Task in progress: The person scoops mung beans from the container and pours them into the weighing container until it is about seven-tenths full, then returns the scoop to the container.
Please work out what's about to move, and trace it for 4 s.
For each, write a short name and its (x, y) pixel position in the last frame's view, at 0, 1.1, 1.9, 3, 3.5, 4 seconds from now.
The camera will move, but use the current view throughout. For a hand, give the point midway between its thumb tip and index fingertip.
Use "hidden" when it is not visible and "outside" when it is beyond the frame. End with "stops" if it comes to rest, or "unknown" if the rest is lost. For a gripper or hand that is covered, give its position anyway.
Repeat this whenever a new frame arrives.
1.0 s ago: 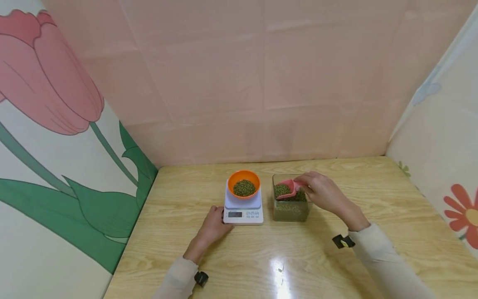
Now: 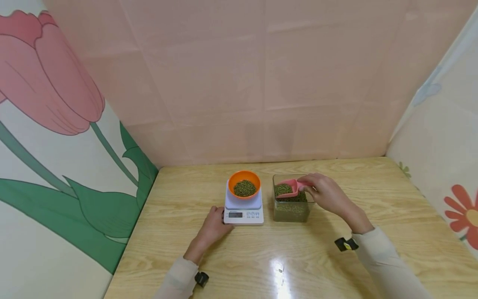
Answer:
pink plastic scoop: (289, 188) (291, 186) (292, 184) (293, 179) (287, 176) (277, 175)
right hand: (309, 184) (311, 184) (314, 183) (315, 178) (309, 175) (298, 174)

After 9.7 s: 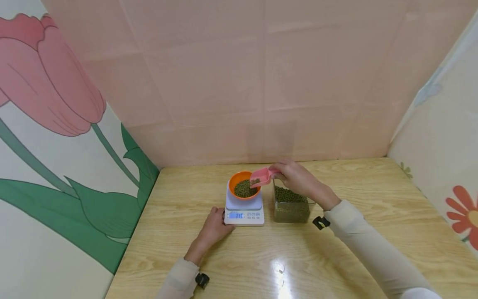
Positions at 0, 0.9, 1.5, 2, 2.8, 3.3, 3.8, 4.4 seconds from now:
pink plastic scoop: (262, 177) (262, 178) (264, 179) (268, 178) (278, 178) (283, 178) (289, 178) (293, 179)
right hand: (279, 174) (279, 176) (282, 177) (287, 177) (298, 176) (304, 178) (309, 177) (314, 179)

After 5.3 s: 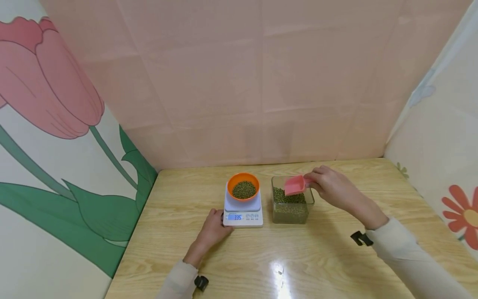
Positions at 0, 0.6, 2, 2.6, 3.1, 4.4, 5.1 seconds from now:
pink plastic scoop: (296, 185) (296, 188) (292, 191) (290, 192) (288, 192) stops
right hand: (316, 182) (312, 185) (308, 190) (305, 191) (303, 191) stops

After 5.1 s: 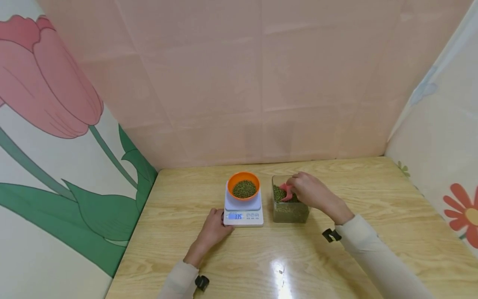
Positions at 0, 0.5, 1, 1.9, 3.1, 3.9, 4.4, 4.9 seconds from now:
pink plastic scoop: (285, 191) (286, 191) (286, 191) (288, 190) (289, 188) (290, 186) stops
right hand: (301, 192) (298, 190) (300, 188) (303, 186) (308, 184) (311, 184) stops

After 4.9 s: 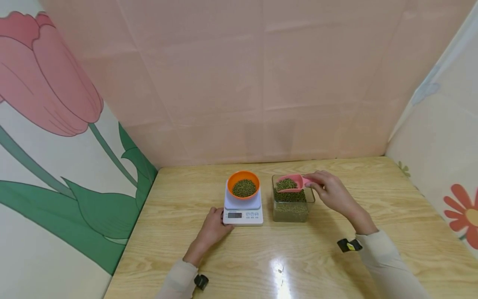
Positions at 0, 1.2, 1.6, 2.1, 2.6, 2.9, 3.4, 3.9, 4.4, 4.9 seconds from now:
pink plastic scoop: (292, 183) (291, 179) (284, 176) (276, 174) (272, 174) (270, 173) (266, 172) (263, 173) (261, 174) (260, 175)
right hand: (314, 181) (312, 177) (305, 176) (296, 173) (292, 172) (290, 171) (286, 170) (282, 171) (280, 171) (277, 173)

